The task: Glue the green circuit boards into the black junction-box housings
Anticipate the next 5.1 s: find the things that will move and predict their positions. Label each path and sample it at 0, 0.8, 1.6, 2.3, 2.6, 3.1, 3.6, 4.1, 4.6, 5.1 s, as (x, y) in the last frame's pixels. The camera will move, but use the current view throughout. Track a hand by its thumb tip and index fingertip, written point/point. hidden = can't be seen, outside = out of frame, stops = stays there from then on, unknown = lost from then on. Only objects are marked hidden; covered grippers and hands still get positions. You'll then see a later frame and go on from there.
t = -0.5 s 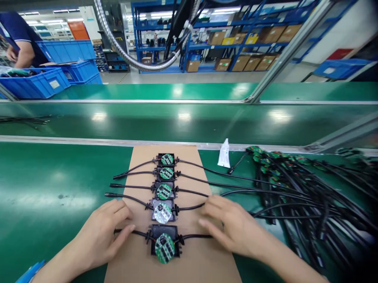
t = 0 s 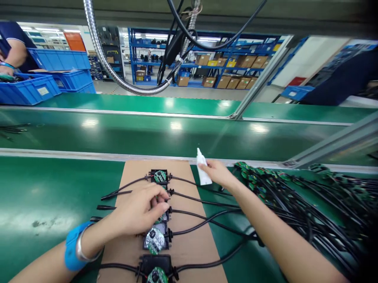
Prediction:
white glue tube: (203, 168) (166, 192) (166, 156) (154, 159) (154, 161) (157, 165) (159, 163) (159, 168) (155, 174) (161, 176)
left hand: (166, 204)/(168, 201) (163, 205)/(161, 219) (147, 181)/(154, 189) (149, 194)/(156, 182) (149, 193)/(156, 181) (149, 193)/(156, 182) (148, 193)/(156, 182) (145, 191)/(153, 189) (144, 194)/(153, 196) (145, 194)/(153, 195)
right hand: (196, 158)/(198, 165) (165, 201)/(164, 211) (156, 146)/(151, 151) (156, 150)/(158, 162) (157, 153)/(158, 164) (159, 156)/(161, 169) (162, 153)/(163, 166) (168, 152)/(168, 168) (162, 159)/(163, 175) (169, 160)/(170, 175)

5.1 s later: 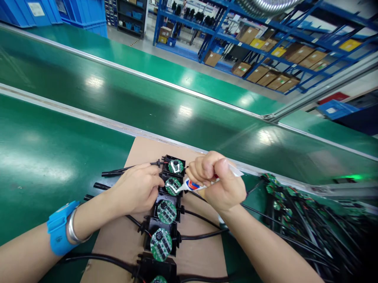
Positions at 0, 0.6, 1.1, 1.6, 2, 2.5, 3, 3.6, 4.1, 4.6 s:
white glue tube: (204, 182) (209, 182) (174, 211) (185, 221) (187, 208) (189, 262) (177, 280) (184, 266) (183, 262) outside
left hand: (155, 185)/(163, 187) (154, 190)/(163, 194) (136, 262)/(161, 222) (136, 260)/(161, 224) (135, 259)/(162, 224) outside/(154, 268) outside/(153, 264) outside/(153, 263) outside/(155, 262) outside
right hand: (223, 159)/(211, 180) (239, 159)/(221, 181) (184, 192)/(179, 214) (205, 203)/(198, 225) (200, 186)/(194, 211) (248, 270)/outside outside (223, 268)/outside (213, 260)/(199, 277) unknown

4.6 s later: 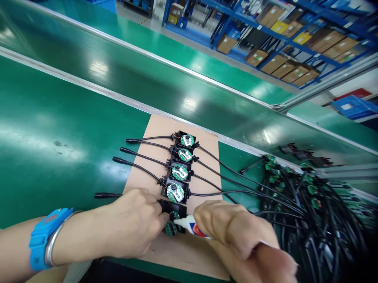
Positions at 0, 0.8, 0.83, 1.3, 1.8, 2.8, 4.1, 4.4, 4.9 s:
white glue tube: (213, 235) (208, 251) (208, 251) (208, 237) (210, 244) (190, 220) (238, 153) stops
cabled green circuit board with black housing: (172, 223) (172, 223) (172, 223) (172, 223) (172, 223) hidden (176, 221) (178, 226) (173, 214)
left hand: (157, 228)/(162, 223) (155, 221)/(158, 221) (155, 220)/(157, 221) (153, 220)/(157, 221) (153, 220)/(158, 219) (220, 282)/(206, 278) (149, 214)/(152, 219) (154, 226)/(156, 230) (159, 215)/(161, 217)
right hand: (300, 261)/(246, 255) outside outside (257, 270)/(231, 265) outside/(232, 279) outside (207, 236)/(202, 238) (212, 256)/(204, 261) (190, 243)/(174, 218)

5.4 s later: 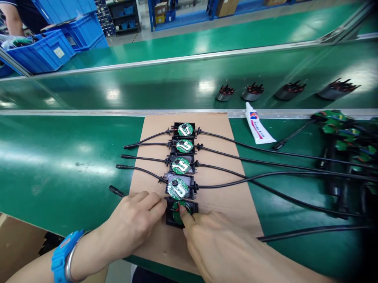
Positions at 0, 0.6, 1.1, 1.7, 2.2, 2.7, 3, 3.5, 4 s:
cabled green circuit board with black housing: (181, 212) (182, 213) (183, 214) (186, 212) (181, 210) (184, 229) stops
left hand: (156, 209)/(167, 207) (160, 219)/(171, 206) (171, 232)/(179, 226) (171, 239)/(191, 219) (174, 238)/(193, 211) (151, 181)/(158, 181) (156, 190)/(162, 191) (163, 181)/(166, 185) (160, 182)/(167, 181)
right hand: (202, 243)/(186, 227) (195, 238)/(185, 226) (207, 239)/(204, 244) (210, 221)/(203, 229) (207, 215)/(201, 224) (210, 191)/(200, 187) (226, 217)/(204, 209) (199, 198)/(195, 202) (193, 205)/(180, 186)

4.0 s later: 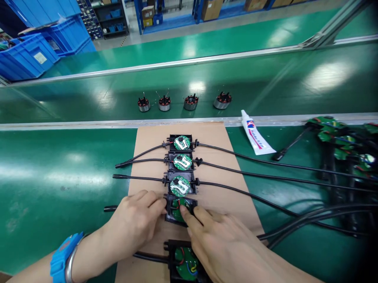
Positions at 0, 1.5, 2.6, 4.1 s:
cabled green circuit board with black housing: (180, 209) (182, 212) (177, 223) (177, 223)
left hand: (157, 208)/(165, 206) (174, 235)/(189, 223) (159, 200)/(170, 191) (166, 183)/(165, 196)
right hand: (195, 232)/(180, 208) (209, 222)/(208, 234) (210, 192)/(200, 190) (194, 192)/(183, 186)

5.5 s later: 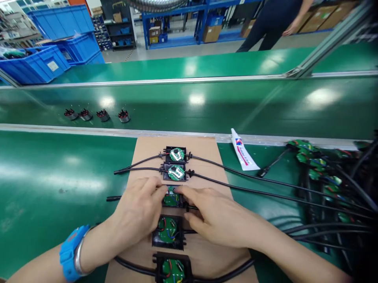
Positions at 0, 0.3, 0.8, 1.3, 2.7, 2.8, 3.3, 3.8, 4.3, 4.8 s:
cabled green circuit board with black housing: (172, 197) (174, 196) (173, 195) (173, 194) (170, 207) stops
cabled green circuit board with black housing: (176, 173) (176, 173) (176, 173) (176, 173) (176, 173) (175, 173) (174, 170) (173, 179) (171, 182) (173, 182)
left hand: (156, 199)/(168, 191) (167, 205)/(174, 204) (165, 207)/(172, 208) (164, 206)/(177, 204) (154, 170)/(158, 171) (155, 170)/(160, 170) (160, 168)/(163, 167) (159, 173)/(161, 177) (159, 177)/(153, 184) (148, 196)/(165, 179)
right hand: (190, 211)/(178, 200) (198, 209)/(192, 208) (192, 197)/(189, 200) (191, 198)/(192, 207) (206, 186)/(193, 178) (202, 185)/(189, 183) (189, 177)/(180, 176) (182, 188)/(175, 182) (181, 191)/(173, 185) (181, 192)/(175, 188)

